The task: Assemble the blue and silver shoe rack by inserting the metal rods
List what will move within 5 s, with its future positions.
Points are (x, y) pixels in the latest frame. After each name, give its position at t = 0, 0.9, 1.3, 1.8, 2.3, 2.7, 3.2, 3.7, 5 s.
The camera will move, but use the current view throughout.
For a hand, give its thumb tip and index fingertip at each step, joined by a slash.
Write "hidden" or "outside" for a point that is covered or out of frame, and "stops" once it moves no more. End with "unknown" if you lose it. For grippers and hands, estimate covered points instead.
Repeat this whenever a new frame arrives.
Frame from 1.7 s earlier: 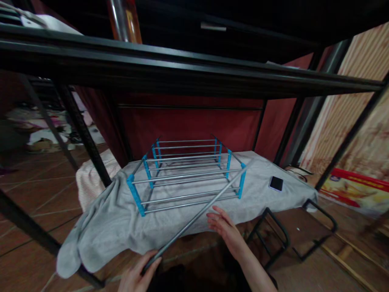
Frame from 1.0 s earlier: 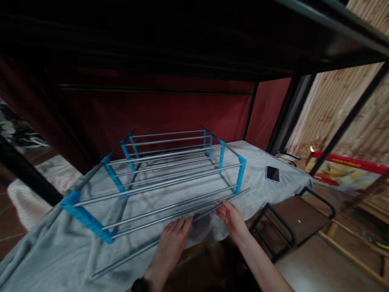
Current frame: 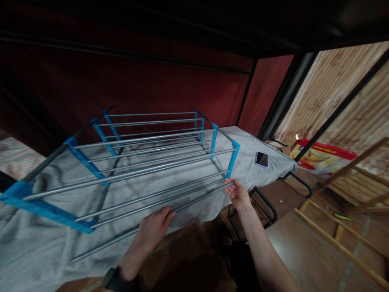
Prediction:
silver metal rod: (174, 212) (185, 210) (190, 212) (194, 206) (197, 205) (205, 201) (210, 199) (188, 198) (214, 198)
left hand: (172, 214)/(172, 217) (174, 220)/(175, 219) (176, 222)/(177, 226) (180, 216)/(181, 218) (179, 217)/(178, 219) (167, 219)/(168, 217) (156, 215)/(153, 210) (147, 204)/(148, 203) (187, 225)/(193, 214)
right hand: (233, 181)/(231, 179) (228, 183)/(227, 184) (247, 183)/(244, 183) (234, 183)/(233, 183) (245, 183)/(241, 182) (253, 184)/(250, 184) (259, 190)/(258, 187) (245, 191)/(242, 189) (214, 196)/(210, 192)

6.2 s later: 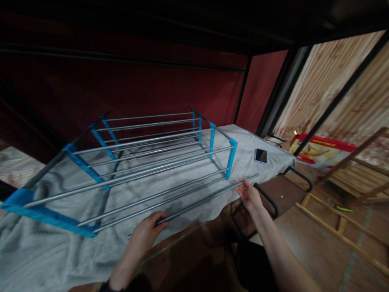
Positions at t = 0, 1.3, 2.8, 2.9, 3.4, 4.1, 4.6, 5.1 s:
silver metal rod: (204, 200) (192, 200) (176, 208) (171, 207) (149, 205) (152, 174) (193, 192) (183, 203)
left hand: (165, 222)/(167, 219) (141, 210)/(137, 209) (182, 208)/(180, 204) (176, 207)/(173, 203) (165, 206)/(162, 202) (171, 209)/(173, 202) (179, 212)/(180, 206) (168, 215)/(171, 210)
right hand: (244, 180)/(242, 181) (253, 181)/(252, 180) (218, 192)/(220, 193) (224, 190)/(226, 190) (218, 203)/(223, 198) (191, 242)/(185, 242) (196, 221)/(193, 217) (227, 182)/(224, 179)

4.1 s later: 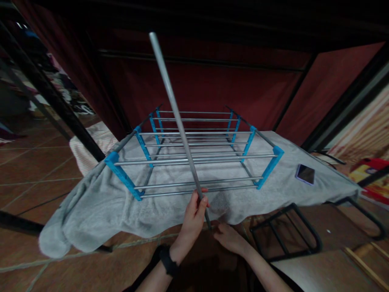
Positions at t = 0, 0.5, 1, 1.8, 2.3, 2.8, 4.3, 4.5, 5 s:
silver metal rod: (191, 162) (226, 189) (213, 197) (222, 192) (220, 196) (217, 198) (194, 202) (197, 200) (199, 202)
left hand: (206, 198)/(207, 193) (210, 203)/(212, 199) (198, 203)/(200, 200) (195, 198)/(196, 197) (194, 201)/(192, 200) (188, 202)/(186, 199) (195, 204)/(195, 203) (196, 203)/(197, 203) (199, 205)/(200, 202)
right hand: (215, 235)/(208, 232) (223, 218)/(219, 214) (263, 190)/(259, 186) (271, 182)/(272, 184) unknown

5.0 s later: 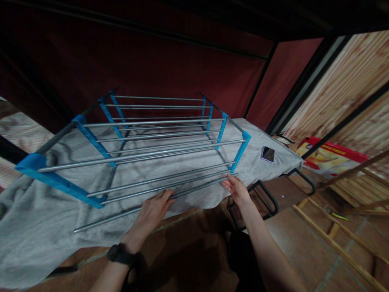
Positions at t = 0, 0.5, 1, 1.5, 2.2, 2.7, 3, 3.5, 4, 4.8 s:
silver metal rod: (173, 197) (175, 197) (176, 194) (177, 194) (180, 194) (181, 192) (180, 192) (179, 193) (179, 192) (182, 191)
right hand: (228, 176)/(230, 177) (230, 174)/(230, 174) (230, 173)/(231, 174) (232, 172)/(234, 176) (231, 173)/(234, 176) (236, 174)/(235, 175) (233, 174)/(234, 176) (242, 173)/(240, 173) (239, 171)/(241, 173) (237, 169)/(238, 171)

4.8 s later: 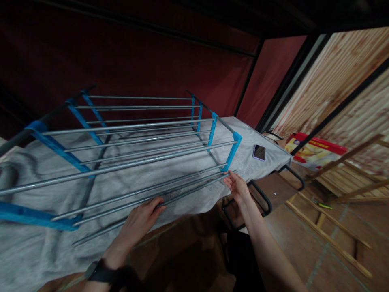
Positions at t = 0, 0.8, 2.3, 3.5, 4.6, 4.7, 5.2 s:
silver metal rod: (171, 200) (171, 201) (174, 203) (176, 199) (189, 202) (188, 203) (184, 201)
left hand: (164, 207)/(164, 204) (159, 210)/(164, 205) (145, 217)/(148, 215) (153, 214)/(155, 206) (165, 216)/(165, 209) (166, 218)/(163, 211) (160, 217)/(159, 210)
right hand: (229, 172)/(231, 174) (214, 181)/(218, 181) (227, 186)/(226, 185) (241, 174)/(241, 172) (252, 174)/(250, 173) (252, 175)/(251, 174) (248, 172)/(247, 172)

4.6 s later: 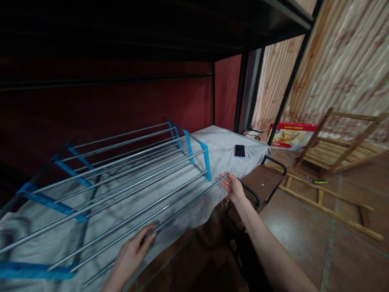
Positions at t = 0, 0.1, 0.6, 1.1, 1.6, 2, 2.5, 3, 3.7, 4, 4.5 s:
silver metal rod: (175, 217) (174, 218) (170, 216) (175, 212) (172, 216) (177, 214) (174, 214) (170, 214) (161, 212) (163, 207) (167, 204)
left hand: (155, 236)/(156, 230) (156, 237)/(154, 232) (150, 238)/(149, 232) (134, 242)/(136, 240) (133, 244)/(139, 238) (147, 235)/(145, 233) (146, 234)/(146, 230) (142, 233)/(143, 228) (136, 236)/(136, 231) (137, 235)/(134, 231) (142, 234)/(142, 229)
right hand: (228, 174)/(227, 174) (229, 175)/(227, 175) (224, 174)/(223, 174) (230, 175)/(228, 174) (229, 177)/(229, 174) (232, 179)/(228, 176) (231, 177)/(228, 173) (225, 178)/(223, 176) (213, 177)/(210, 174) (211, 170)/(209, 170) (209, 170)/(210, 169)

